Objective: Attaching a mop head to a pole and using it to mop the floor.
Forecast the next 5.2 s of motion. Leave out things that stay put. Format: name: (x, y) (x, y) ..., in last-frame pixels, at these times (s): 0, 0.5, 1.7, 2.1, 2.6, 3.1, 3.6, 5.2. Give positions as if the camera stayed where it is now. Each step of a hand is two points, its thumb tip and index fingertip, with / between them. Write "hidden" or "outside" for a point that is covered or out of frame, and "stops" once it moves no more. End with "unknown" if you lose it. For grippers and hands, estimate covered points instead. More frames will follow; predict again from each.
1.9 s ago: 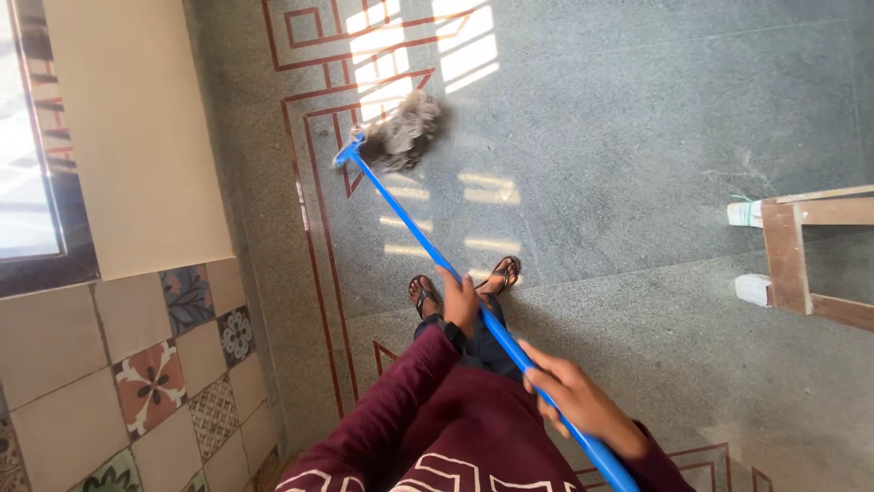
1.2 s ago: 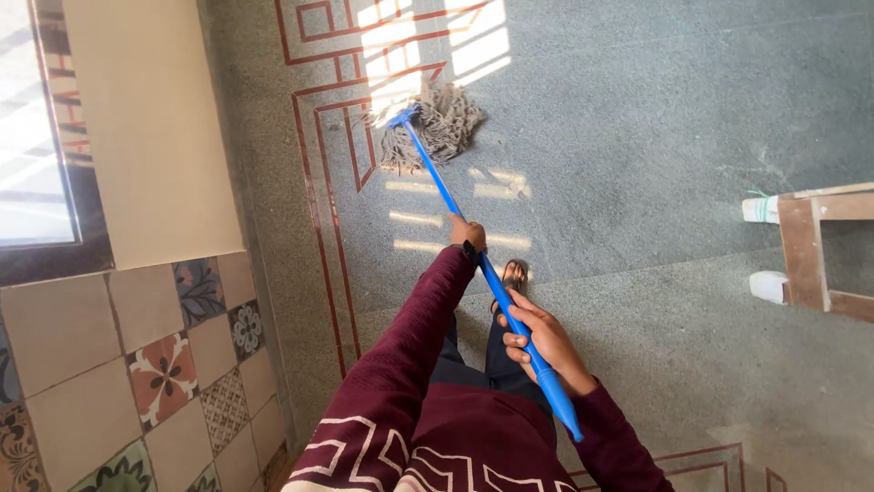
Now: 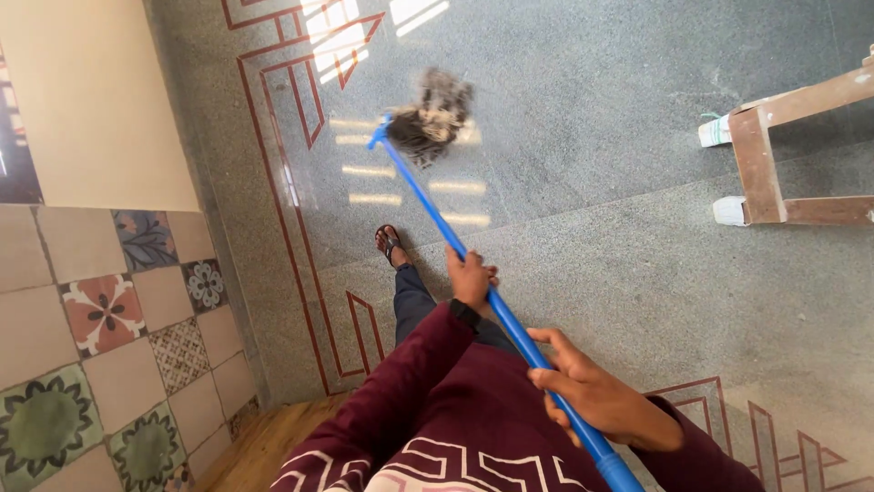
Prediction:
string mop with blue handle: (451, 238) (388, 242) (437, 153) (428, 130) (412, 139) (370, 46) outside outside
left hand: (473, 250)/(468, 251) (396, 250)/(402, 255) (468, 174)/(465, 178) (463, 170)/(464, 176) (443, 175)/(443, 187) (394, 103)/(396, 114) (305, 5)/(303, 8) outside
right hand: (529, 370)/(523, 339) (464, 318)/(455, 293) (493, 263)/(488, 235) (462, 269)/(473, 245) (427, 256)/(444, 231) (339, 103)/(370, 89) outside outside

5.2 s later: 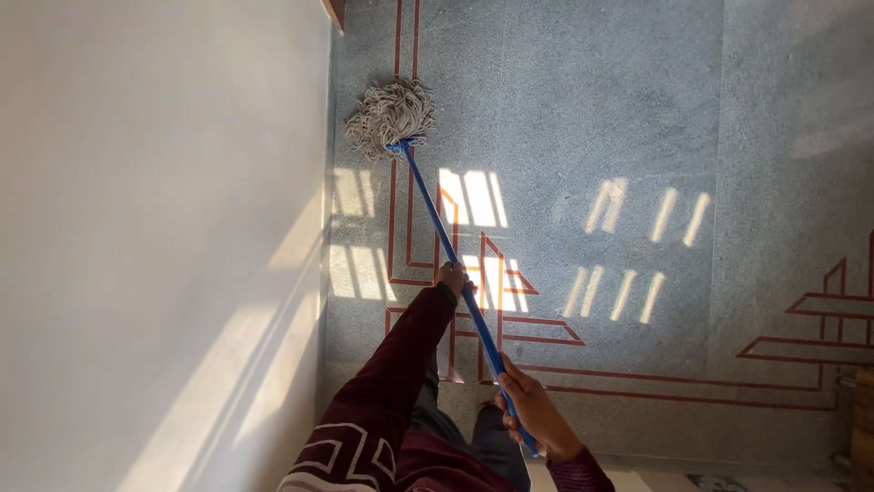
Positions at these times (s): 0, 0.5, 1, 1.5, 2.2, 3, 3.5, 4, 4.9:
string mop with blue handle: (442, 238) (406, 323) (371, 297) (346, 217) (355, 184) (356, 70) (391, 182) (405, 165) (443, 175)
left hand: (461, 263)/(466, 270) (449, 378)/(450, 382) (403, 352)/(404, 352) (384, 261)/(366, 245) (377, 239)/(371, 225) (382, 123)/(377, 123) (394, 303)/(380, 277) (416, 233)/(408, 216) (445, 327)/(432, 290)

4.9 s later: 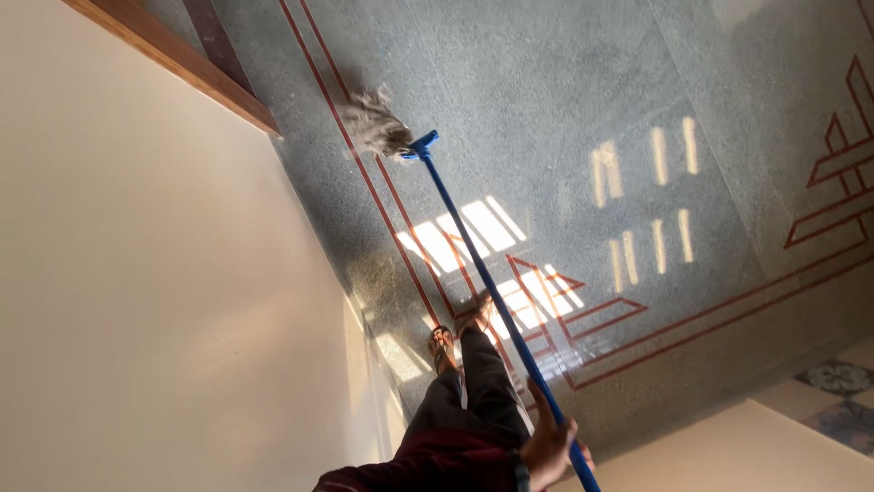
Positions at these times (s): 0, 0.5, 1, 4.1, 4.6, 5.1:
string mop with blue handle: (478, 264) (499, 292) (481, 269) (529, 234) (566, 333) (524, 261)
left hand: (569, 417)/(530, 381) (561, 419)/(526, 383) (512, 334)/(497, 323) (600, 349)/(575, 328) (631, 456)/(605, 432) (554, 334)/(536, 312)

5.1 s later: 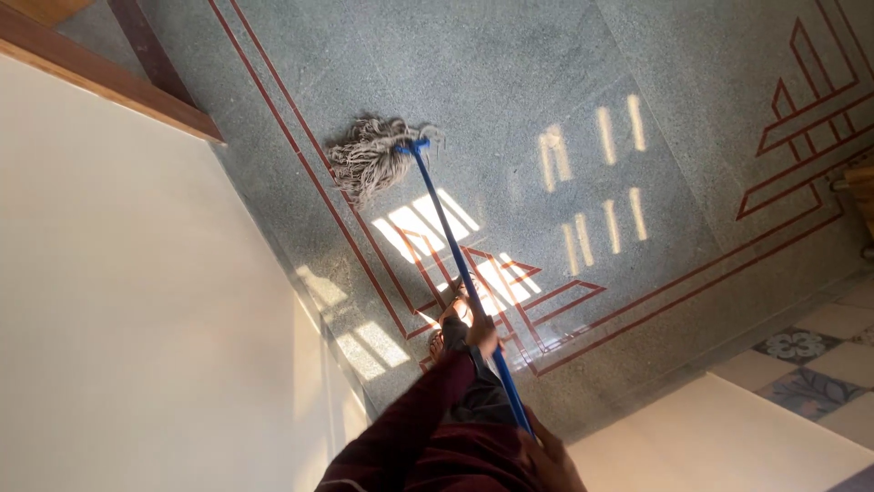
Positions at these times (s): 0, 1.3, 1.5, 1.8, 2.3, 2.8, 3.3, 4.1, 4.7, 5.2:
string mop with blue handle: (455, 249) (481, 341) (440, 301) (405, 244) (381, 205) (422, 158) (483, 151) (488, 75) (503, 104) (489, 130)
left hand: (492, 320)/(475, 299) (482, 454)/(471, 422) (442, 355)/(441, 350) (402, 279)/(401, 280) (364, 239)/(363, 227) (297, 265)/(304, 238) (304, 206)/(321, 183) (359, 86)/(384, 71) (395, 113)/(418, 98) (408, 133)/(413, 142)

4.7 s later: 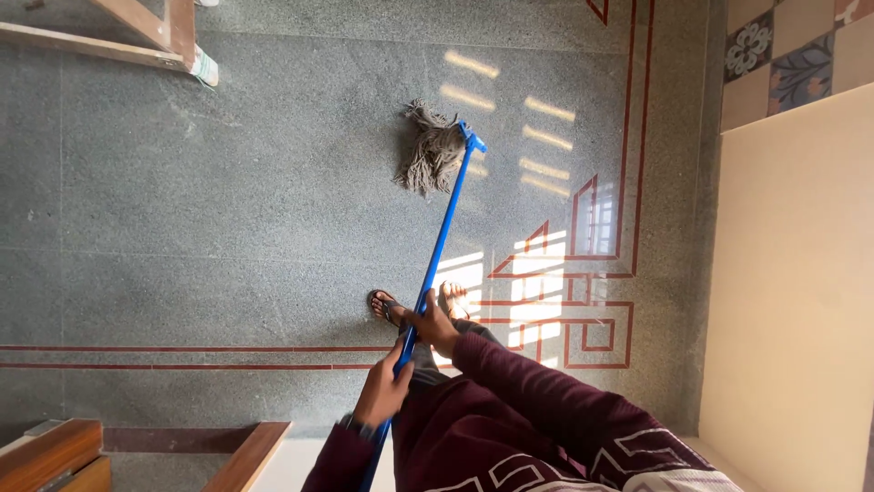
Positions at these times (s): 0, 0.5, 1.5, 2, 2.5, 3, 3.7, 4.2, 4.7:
string mop with blue handle: (438, 249) (435, 244) (348, 253) (433, 209) (374, 176) (255, 204) (388, 61) (370, 65) (289, 102)
left hand: (412, 364)/(405, 331) (419, 342)/(423, 335) (357, 389)/(345, 374) (419, 338)/(412, 320) (378, 289)/(371, 279) (321, 333)/(302, 324) (375, 241)/(363, 221) (364, 165)/(358, 161) (329, 190)/(319, 196)
right hand: (405, 309)/(419, 293) (418, 283)/(440, 260) (345, 320)/(358, 284) (418, 271)/(440, 244) (376, 242)/(390, 208) (281, 277)/(290, 240) (370, 156)/(399, 126) (376, 158)/(391, 123) (310, 172)/(320, 144)

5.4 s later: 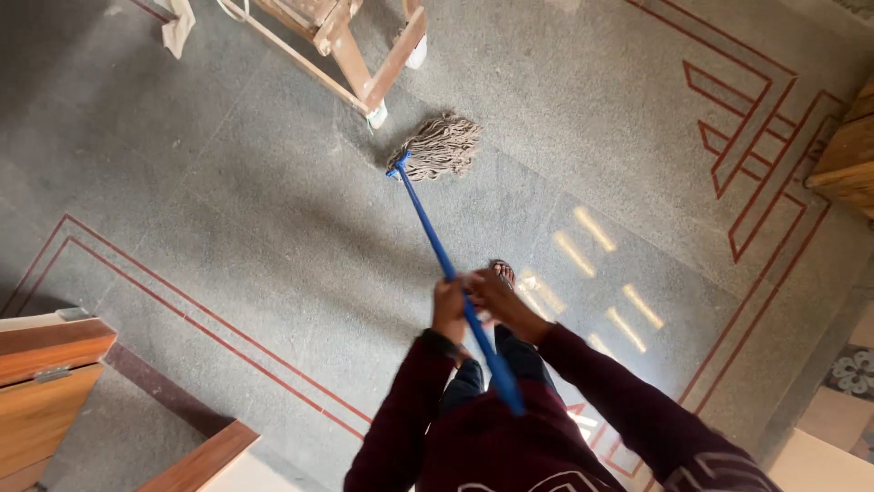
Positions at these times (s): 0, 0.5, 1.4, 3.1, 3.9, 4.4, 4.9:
string mop with blue handle: (441, 254) (492, 260) (446, 219) (398, 319) (377, 327) (414, 383) (333, 354)
left hand: (463, 275)/(466, 284) (550, 297)/(548, 298) (507, 229)/(505, 236) (443, 320)/(426, 324) (438, 355)/(453, 358) (491, 408)/(505, 418) (378, 365)/(385, 366)
right hand: (481, 286)/(471, 276) (600, 389)/(591, 364) (585, 267)/(576, 256) (548, 406)/(541, 388) unknown

